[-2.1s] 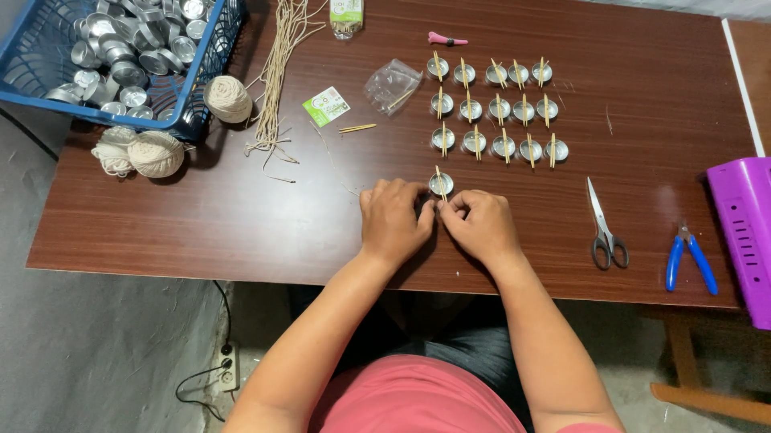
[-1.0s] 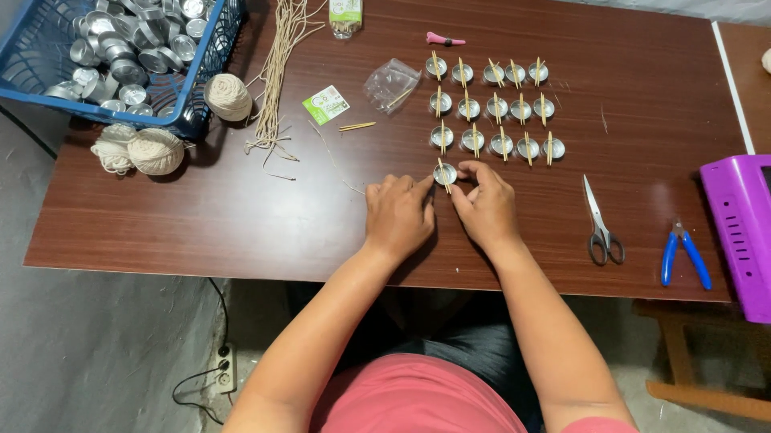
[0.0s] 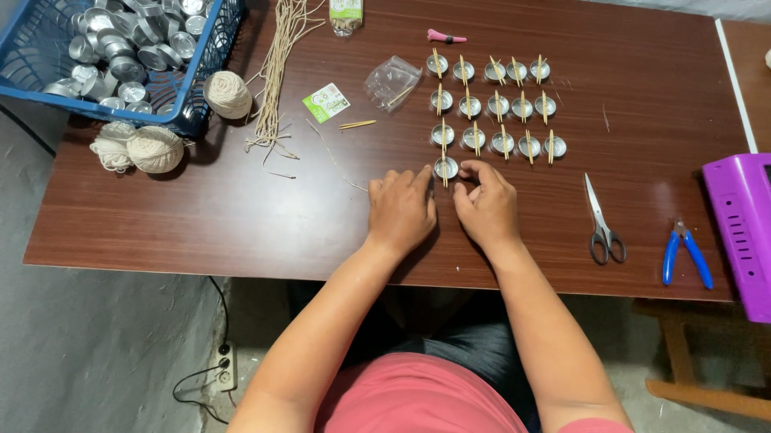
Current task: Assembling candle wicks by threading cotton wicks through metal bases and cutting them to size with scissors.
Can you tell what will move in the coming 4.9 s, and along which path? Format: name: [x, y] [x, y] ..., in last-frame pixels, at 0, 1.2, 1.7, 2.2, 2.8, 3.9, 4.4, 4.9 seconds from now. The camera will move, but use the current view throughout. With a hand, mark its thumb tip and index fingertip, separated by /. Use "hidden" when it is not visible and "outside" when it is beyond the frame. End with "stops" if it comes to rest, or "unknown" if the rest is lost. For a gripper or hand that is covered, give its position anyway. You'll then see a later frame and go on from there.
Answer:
length of cotton wick: [333, 159] [377, 212] [420, 247] [433, 228] [424, 216] [429, 221] [427, 215] [424, 212]
left hand: [427, 196]/[431, 171] [399, 224]/[404, 215] [421, 250]/[424, 245] [381, 229]/[384, 230] [360, 211]/[361, 215] [362, 209]/[355, 227] [362, 209]/[355, 223] [362, 210]/[355, 220]
right hand: [462, 186]/[465, 168] [436, 236]/[443, 199] [461, 240]/[453, 238] [503, 225]/[488, 222] [491, 217]/[486, 220] [501, 214]/[489, 232] [496, 215]/[487, 229] [492, 216]/[487, 226]

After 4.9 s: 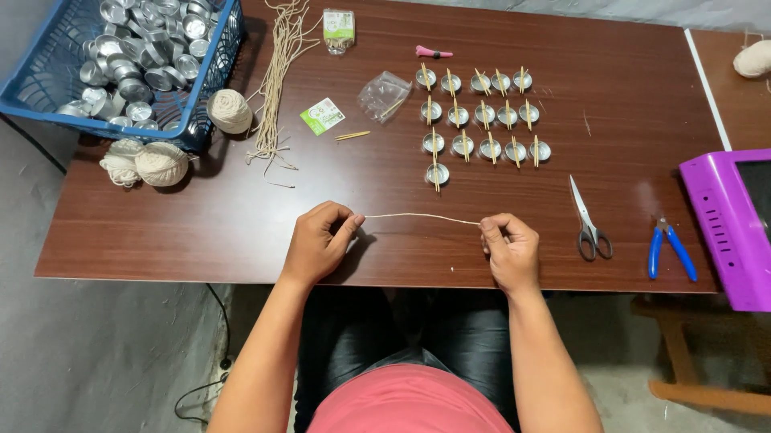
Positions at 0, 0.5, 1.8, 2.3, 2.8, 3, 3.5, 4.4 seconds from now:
length of cotton wick: [419, 215] [416, 215] [416, 214] [407, 228] [393, 225] [392, 225] [388, 226] [381, 211]
black-handled scissors: [588, 226] [588, 226] [588, 226] [588, 226] [586, 222] [587, 230] [584, 230] [455, 233]
left hand: [360, 215]/[354, 225] [352, 209]/[351, 213] [354, 210]/[352, 216] [439, 240]/[447, 226] [426, 222]/[426, 223] [426, 223]/[426, 224] [425, 224]/[425, 223] [410, 201]/[414, 198]
right hand: [484, 218]/[480, 228] [479, 223]/[478, 224] [478, 224]/[475, 230] [462, 229]/[461, 230] [591, 246]/[599, 225] [589, 255]/[604, 234] [592, 255]/[604, 232] [450, 277]/[444, 243]

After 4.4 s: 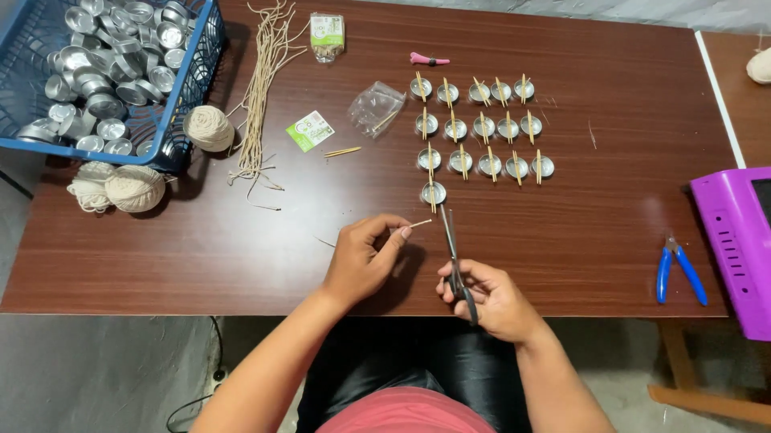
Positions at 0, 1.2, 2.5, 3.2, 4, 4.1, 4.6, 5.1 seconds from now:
length of cotton wick: [373, 239] [362, 235] [345, 240] [349, 241] [363, 237] [363, 238] [363, 238] [356, 240]
black-handled scissors: [454, 261] [420, 265] [426, 258] [425, 265] [419, 265] stops
left hand: [405, 229]/[409, 226] [389, 224]/[394, 234] [377, 225]/[387, 216] [377, 227]/[387, 228] [383, 234]/[388, 237] [384, 233]/[388, 236] [385, 233]/[388, 236] [385, 235]/[381, 236]
right hand: [449, 311]/[442, 269] [417, 298]/[415, 282] [425, 283]/[417, 281] [421, 297]/[417, 283] stops

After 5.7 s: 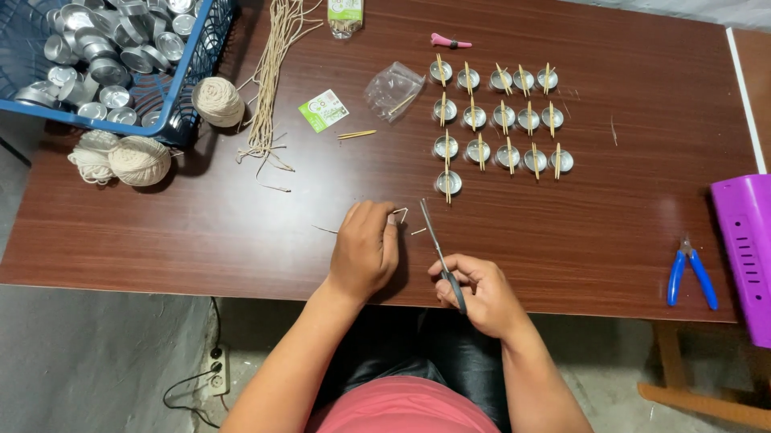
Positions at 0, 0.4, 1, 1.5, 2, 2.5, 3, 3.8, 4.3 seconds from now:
length of cotton wick: [360, 226] [398, 242] [414, 244] [387, 220] [391, 222] [384, 225] [370, 226] [385, 223] [387, 228]
black-handled scissors: [440, 254] [498, 249] [496, 233] [443, 271] [437, 259] [436, 258] [441, 256] [441, 257] [437, 262]
left hand: [390, 217]/[398, 215] [422, 247]/[427, 239] [423, 247]/[427, 241] [396, 218]/[399, 218] [405, 220]/[403, 222] [402, 219]/[399, 222] [392, 216]/[394, 216] [401, 222]/[402, 208] [406, 226]/[411, 218]
right hand: [433, 283]/[429, 272] [449, 260]/[469, 245] [451, 240]/[470, 232] [440, 306]/[436, 297] [431, 296]/[429, 285] [430, 294]/[427, 286] [437, 281]/[434, 287] [440, 282]/[435, 294] [438, 291]/[436, 299]

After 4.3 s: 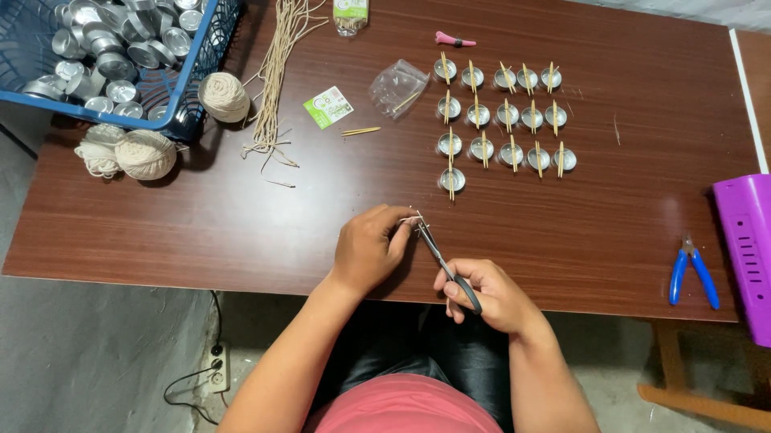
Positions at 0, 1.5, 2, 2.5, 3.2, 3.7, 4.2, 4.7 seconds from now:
length of cotton wick: [392, 224] [405, 220] [403, 221] [383, 215] [433, 245] [436, 238] [411, 213] [417, 216]
black-handled scissors: [441, 259] [438, 259] [439, 257] [444, 253] [496, 243] [502, 235] [443, 261] [438, 259]
left hand: [410, 222]/[415, 215] [409, 222]/[408, 223] [409, 221]/[404, 225] [387, 210]/[402, 197] [428, 246]/[433, 242] [426, 240]/[434, 236] [407, 219]/[410, 213] [414, 220]/[416, 217]
right hand: [441, 286]/[439, 295] [431, 295]/[431, 283] [433, 292]/[432, 282] [441, 284]/[436, 281] [452, 250]/[472, 236] [458, 244]/[479, 228] [436, 304]/[427, 290] [430, 296]/[429, 289]

